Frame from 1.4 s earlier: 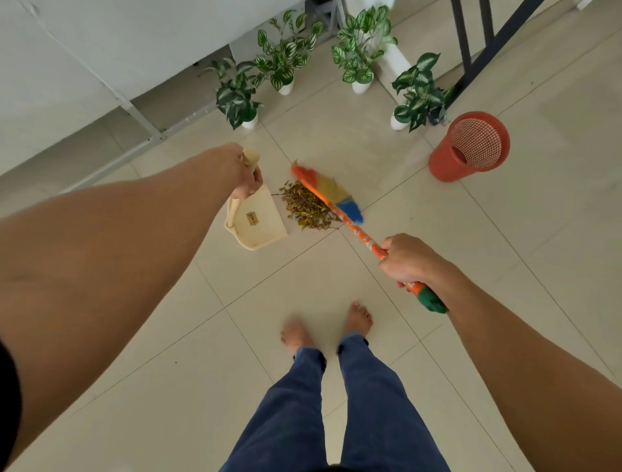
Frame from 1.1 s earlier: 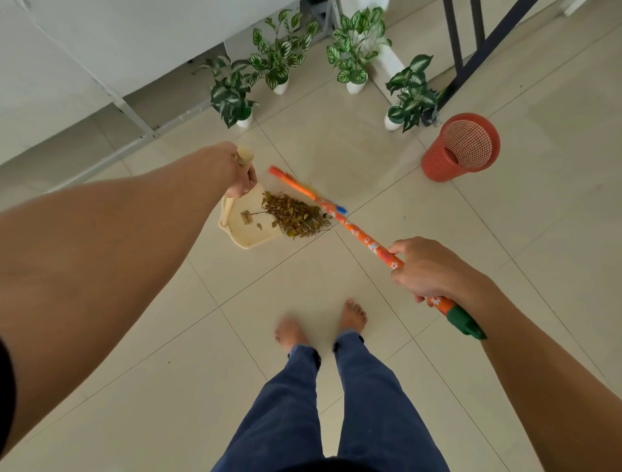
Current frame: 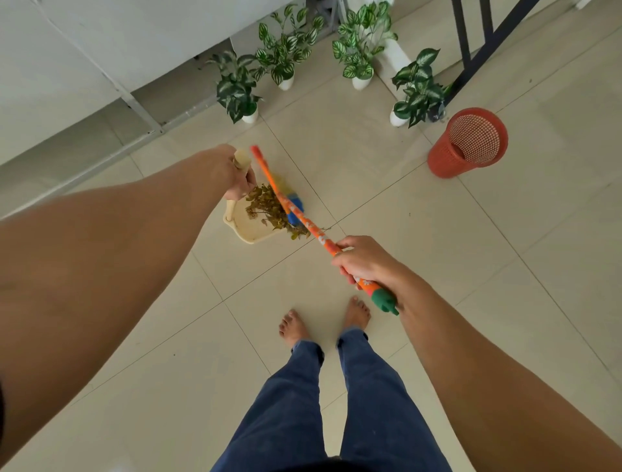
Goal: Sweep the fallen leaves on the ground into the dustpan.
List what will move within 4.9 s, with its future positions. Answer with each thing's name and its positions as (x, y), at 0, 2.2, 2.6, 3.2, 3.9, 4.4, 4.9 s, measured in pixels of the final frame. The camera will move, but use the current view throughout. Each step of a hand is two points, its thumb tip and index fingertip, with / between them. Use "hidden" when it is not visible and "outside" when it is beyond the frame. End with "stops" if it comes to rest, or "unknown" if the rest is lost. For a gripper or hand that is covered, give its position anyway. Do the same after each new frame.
orange broom with multicolored bristles: (313, 230) (270, 211) (333, 209) (363, 227) (391, 232) (343, 241) (347, 224)
cream long-handled dustpan: (253, 215) hidden (234, 279) (255, 268) (265, 264) (246, 289) (246, 297)
pile of dry leaves: (270, 208) hidden (235, 275) (257, 265) (267, 261) (247, 286) (248, 294)
right hand: (340, 263)/(333, 257) (298, 220)/(292, 221) (378, 225)/(371, 226) (425, 240)/(408, 239) (447, 234)/(433, 233) (396, 251)/(384, 250) (389, 237)/(383, 239)

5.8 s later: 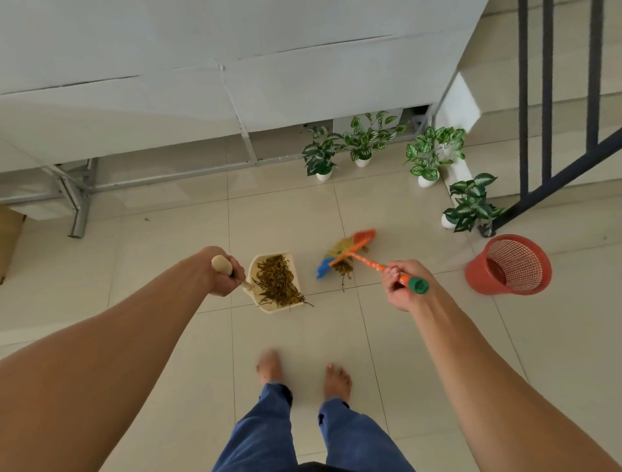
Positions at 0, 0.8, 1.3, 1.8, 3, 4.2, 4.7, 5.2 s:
orange broom with multicolored bristles: (367, 262) (389, 260) (389, 271) (386, 273) (359, 269) (309, 281) (278, 292) (306, 312)
cream long-handled dustpan: (274, 282) (292, 270) (297, 268) (296, 262) (295, 270) (240, 295) (207, 316) (214, 321)
pile of dry leaves: (277, 280) (296, 268) (301, 266) (299, 261) (298, 270) (247, 294) (211, 316) (217, 319)
left hand: (273, 338)/(268, 326) (255, 297)/(249, 292) (281, 232)/(279, 227) (290, 237)/(286, 232) (270, 315)/(264, 310) (225, 256)/(219, 253) (214, 320)/(221, 314) (250, 368)/(242, 368)
right hand: (385, 266)/(382, 266) (418, 289)/(413, 291) (418, 309)/(419, 305) (402, 304)/(398, 302) (389, 314)/(382, 302) (346, 319)/(337, 310) (304, 318)/(303, 317) (326, 350)/(327, 347)

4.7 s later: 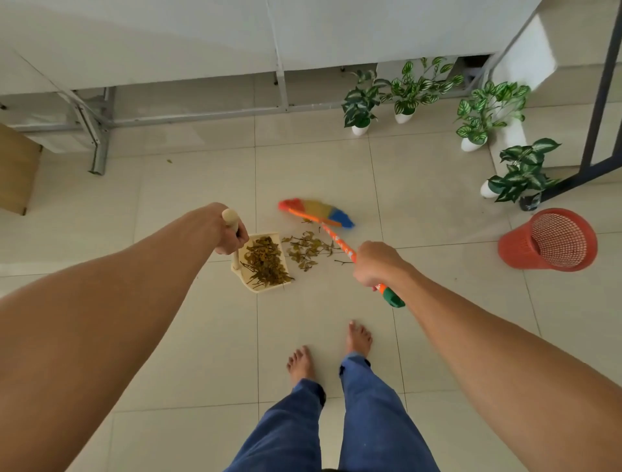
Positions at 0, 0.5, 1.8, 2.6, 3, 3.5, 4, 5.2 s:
orange broom with multicolored bristles: (340, 242) (367, 266) (310, 291) (279, 290) (291, 277) (274, 285) (284, 265) (290, 288)
cream long-handled dustpan: (261, 262) (257, 269) (244, 284) (237, 284) (244, 278) (241, 284) (233, 303) (239, 310)
pile of dry leaves: (265, 262) (260, 267) (248, 282) (239, 283) (247, 277) (242, 283) (235, 302) (241, 309)
left hand: (270, 266)/(275, 261) (294, 317)/(283, 317) (242, 289)/(244, 287) (225, 273)/(228, 266) (262, 344)/(254, 337) (287, 356)/(284, 337) (291, 376)/(282, 359) (296, 371)/(289, 357)
right hand: (368, 271)/(365, 270) (389, 305)/(388, 303) (341, 340)/(336, 323) (313, 325)/(311, 311) (327, 322)/(322, 308) (333, 328)/(322, 311) (326, 286)/(327, 286) (341, 303)/(331, 299)

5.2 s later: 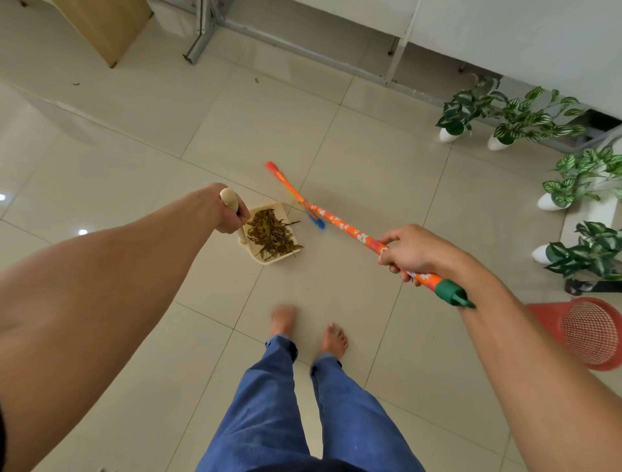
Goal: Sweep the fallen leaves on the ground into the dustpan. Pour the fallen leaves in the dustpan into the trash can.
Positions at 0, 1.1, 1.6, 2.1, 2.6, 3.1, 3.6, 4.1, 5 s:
orange broom with multicolored bristles: (342, 225) (312, 250) (334, 246) (369, 298) outside outside outside outside outside
cream long-handled dustpan: (269, 233) (268, 241) (267, 252) (286, 285) (460, 390) outside outside outside outside
pile of dry leaves: (271, 233) (270, 233) (274, 234) (316, 218) (422, 234) (550, 315) outside outside (608, 335)
left hand: (294, 310)/(292, 296) (286, 315)/(281, 300) (286, 328)/(287, 314) (238, 282)/(233, 274) (403, 361)/(409, 347) outside outside outside outside
right hand: (383, 260)/(374, 253) (351, 282)/(347, 279) (362, 286)/(359, 278) (379, 364)/(377, 357) outside outside outside outside outside

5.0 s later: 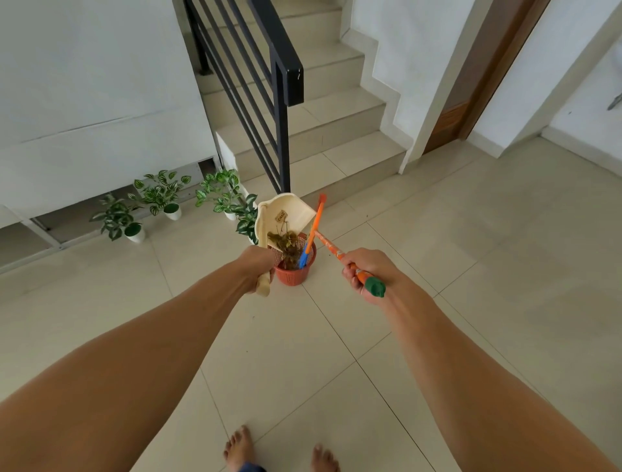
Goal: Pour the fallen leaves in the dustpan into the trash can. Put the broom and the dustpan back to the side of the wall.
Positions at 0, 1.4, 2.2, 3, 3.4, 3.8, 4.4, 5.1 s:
orange broom with multicolored bristles: (332, 248) (337, 255) (126, 384) outside outside outside outside outside
cream long-handled dustpan: (283, 219) (284, 222) (47, 357) outside outside outside outside outside
pile of dry leaves: (289, 246) (294, 265) (294, 265) hidden hidden hidden hidden hidden
left hand: (267, 266)/(272, 267) (266, 259)/(269, 259) (1, 416)/(9, 415) outside outside outside outside outside
right hand: (345, 266)/(337, 262) (356, 266)/(353, 265) (141, 413)/(148, 399) outside outside outside outside outside

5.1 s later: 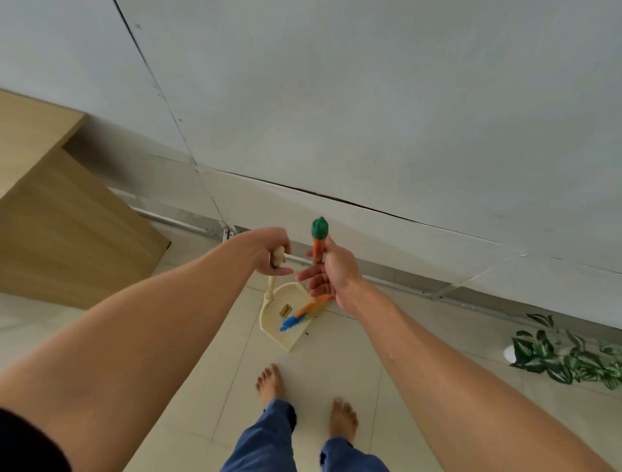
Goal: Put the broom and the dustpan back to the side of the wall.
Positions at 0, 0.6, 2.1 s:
orange broom with multicolored bristles: (318, 282) (288, 258) (294, 203)
cream long-handled dustpan: (286, 311) (264, 289) (269, 241)
left hand: (289, 257)/(286, 256) (259, 222)/(258, 226) (281, 172)/(277, 162)
right hand: (322, 236)/(305, 256) (277, 228)/(278, 234) (297, 160)/(302, 164)

